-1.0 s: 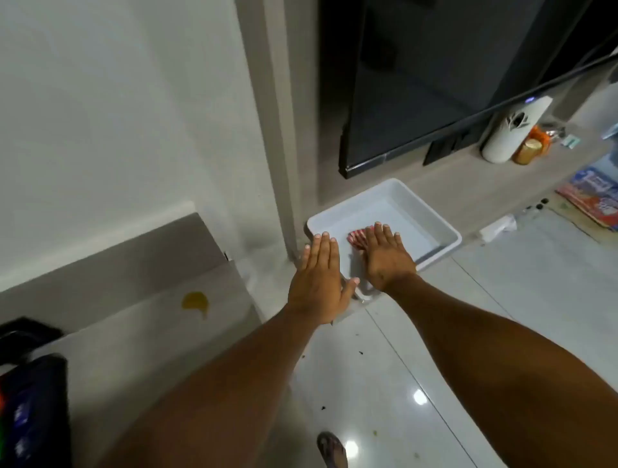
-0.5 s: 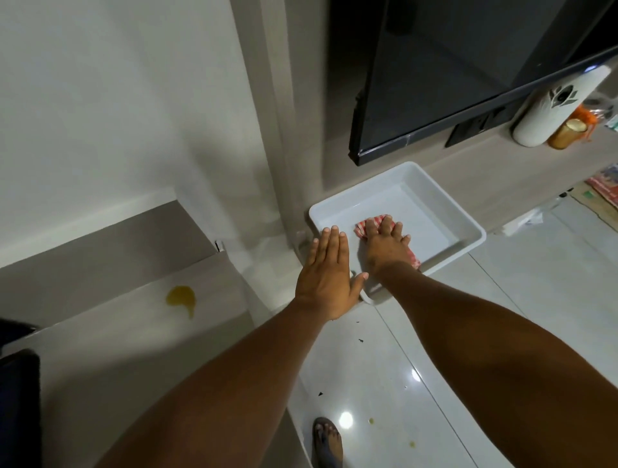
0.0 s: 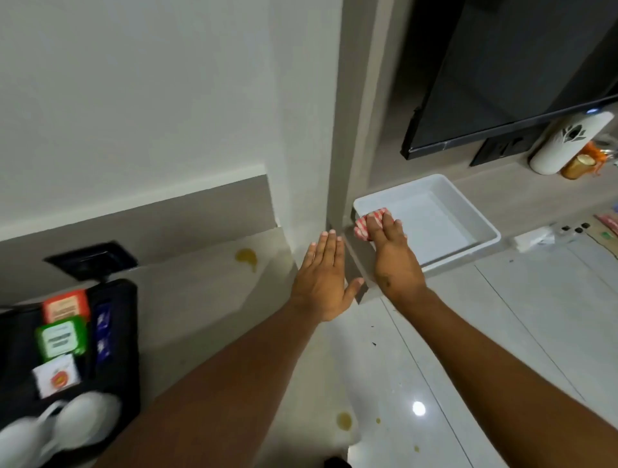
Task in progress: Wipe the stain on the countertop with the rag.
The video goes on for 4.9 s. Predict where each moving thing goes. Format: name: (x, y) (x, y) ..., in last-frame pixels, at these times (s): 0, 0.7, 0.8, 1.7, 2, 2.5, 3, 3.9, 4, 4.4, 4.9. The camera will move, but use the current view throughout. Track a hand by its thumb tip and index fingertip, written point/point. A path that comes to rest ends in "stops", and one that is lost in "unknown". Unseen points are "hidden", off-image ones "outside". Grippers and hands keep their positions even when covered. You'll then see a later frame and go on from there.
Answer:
red and white checked rag: (370, 223) (194, 431) (192, 429) (249, 440) (231, 433) (270, 408) (260, 345) (236, 256) (241, 261) (226, 264) (170, 289)
left hand: (360, 275)/(337, 237) outside outside outside/(135, 458) outside/(163, 436) outside/(173, 421) outside/(174, 411) stops
right hand: (376, 257)/(373, 213) (209, 459)/(196, 417) (191, 456)/(193, 417) (260, 465)/(241, 437) (235, 459)/(228, 426) (267, 428)/(268, 398) (258, 365)/(259, 337) (240, 267)/(230, 260) (247, 272)/(238, 261) (235, 273)/(225, 260) (166, 300)/(162, 291)

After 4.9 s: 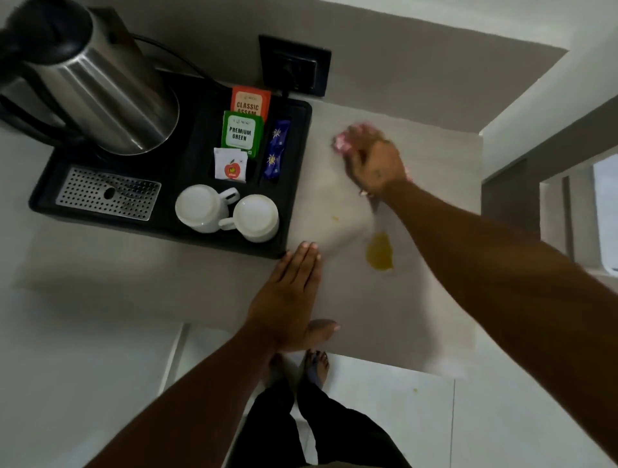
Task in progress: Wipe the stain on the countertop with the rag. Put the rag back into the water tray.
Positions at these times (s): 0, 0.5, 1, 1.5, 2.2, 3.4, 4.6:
red and white checked rag: (351, 141) (333, 202) (368, 245) (399, 282) (434, 249) (461, 313) outside
left hand: (337, 321)/(316, 254) (335, 319)/(315, 255) (337, 322)/(315, 255) (335, 321)/(314, 255) (337, 323)/(316, 257) (334, 329)/(326, 261) (609, 230)/(600, 179)
right hand: (347, 150)/(341, 139) (338, 219)/(324, 202) (373, 264)/(360, 245) (402, 304)/(393, 281) (433, 266)/(425, 241) (451, 340)/(457, 303) (601, 215)/outside

